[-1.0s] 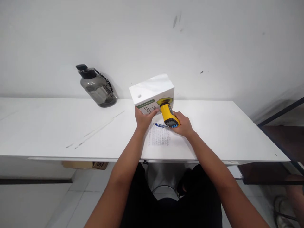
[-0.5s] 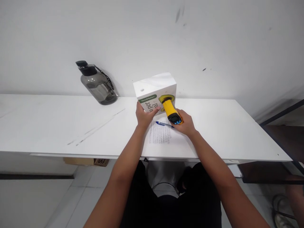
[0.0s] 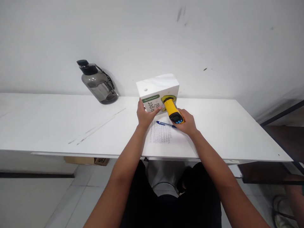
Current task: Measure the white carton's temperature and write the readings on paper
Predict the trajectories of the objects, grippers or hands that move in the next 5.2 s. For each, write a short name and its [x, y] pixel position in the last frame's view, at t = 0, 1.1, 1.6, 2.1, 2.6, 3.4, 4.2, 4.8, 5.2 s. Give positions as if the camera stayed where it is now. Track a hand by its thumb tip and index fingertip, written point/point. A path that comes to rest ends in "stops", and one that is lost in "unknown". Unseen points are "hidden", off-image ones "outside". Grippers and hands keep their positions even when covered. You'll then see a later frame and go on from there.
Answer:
white carton with avocado picture: [158, 94] [149, 95] [148, 95] [150, 95] [149, 95] [154, 94] [152, 98] [154, 97] [156, 97]
yellow infrared thermometer: [174, 113] hidden [182, 106] [181, 106] [180, 108] [179, 110] stops
blue pen: [167, 125] [167, 125] [167, 125] [167, 125] [167, 125] [167, 125] [172, 120] [171, 114] [179, 137]
left hand: [161, 107]/[147, 97] [153, 102]/[142, 100] [153, 102]/[142, 100] [154, 102]/[143, 100] [154, 102]/[143, 100] [158, 106]/[142, 96] [156, 106]/[143, 100] stops

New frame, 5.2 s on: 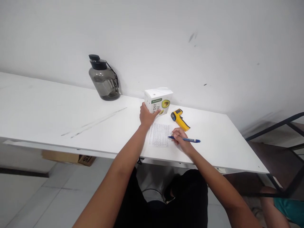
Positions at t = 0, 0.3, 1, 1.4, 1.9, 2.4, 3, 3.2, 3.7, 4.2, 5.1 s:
right hand: [173, 133]/[173, 135] [171, 134]/[173, 142] [171, 135]/[172, 142] [172, 134]/[175, 142] [172, 134]/[175, 142] [172, 134]/[175, 141] [173, 134]/[175, 141] [173, 134]/[178, 141] [173, 135]/[177, 141] [174, 132]/[175, 139] [175, 128]/[171, 134]

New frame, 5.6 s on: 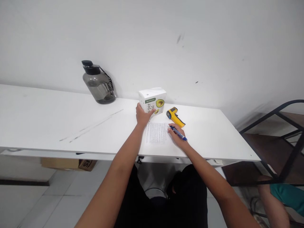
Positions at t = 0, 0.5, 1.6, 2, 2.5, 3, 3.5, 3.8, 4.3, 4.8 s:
yellow infrared thermometer: [175, 117] [175, 117] [175, 117] [175, 117] [173, 114] [173, 115] [173, 115] [181, 107] [166, 113] [165, 113]
blue pen: [178, 133] [164, 126] [165, 123] [167, 119] stops
right hand: [169, 128]/[168, 125] [171, 127]/[171, 122] [169, 127]/[171, 119] [169, 127]/[175, 117] [173, 115]/[175, 112] [170, 117]/[176, 119] [170, 118]/[176, 117] [181, 106]/[176, 111] [163, 119]/[166, 113] [163, 120]/[165, 113]

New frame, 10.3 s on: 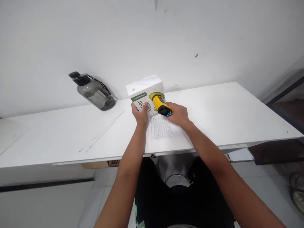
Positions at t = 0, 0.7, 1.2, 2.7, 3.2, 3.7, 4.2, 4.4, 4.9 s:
yellow infrared thermometer: [162, 106] [163, 106] [172, 96] [177, 95] [175, 97] [170, 101] [171, 104] stops
left hand: [145, 102]/[138, 99] [145, 102]/[138, 99] [147, 101]/[139, 100] [143, 101]/[132, 99] stops
right hand: [164, 112]/[164, 107] [165, 113]/[164, 107] [169, 104]/[172, 98] [172, 101]/[175, 100] [171, 102]/[175, 98] [172, 108]/[174, 102] [173, 109]/[174, 103] [174, 108]/[175, 103] [168, 113]/[170, 115]

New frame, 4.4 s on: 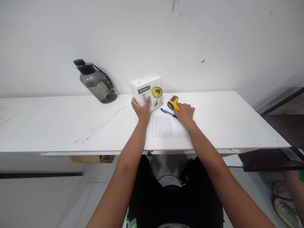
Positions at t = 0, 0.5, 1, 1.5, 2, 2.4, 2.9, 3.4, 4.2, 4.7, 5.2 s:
white carton with avocado picture: [147, 93] [148, 93] [150, 93] [151, 93] [152, 93] stops
blue pen: [169, 113] [168, 112] [172, 101] [188, 129] [185, 127] stops
right hand: [176, 109]/[177, 104] [170, 113]/[171, 115] [172, 104]/[171, 105] [178, 121]/[174, 125] [173, 125]/[174, 132] stops

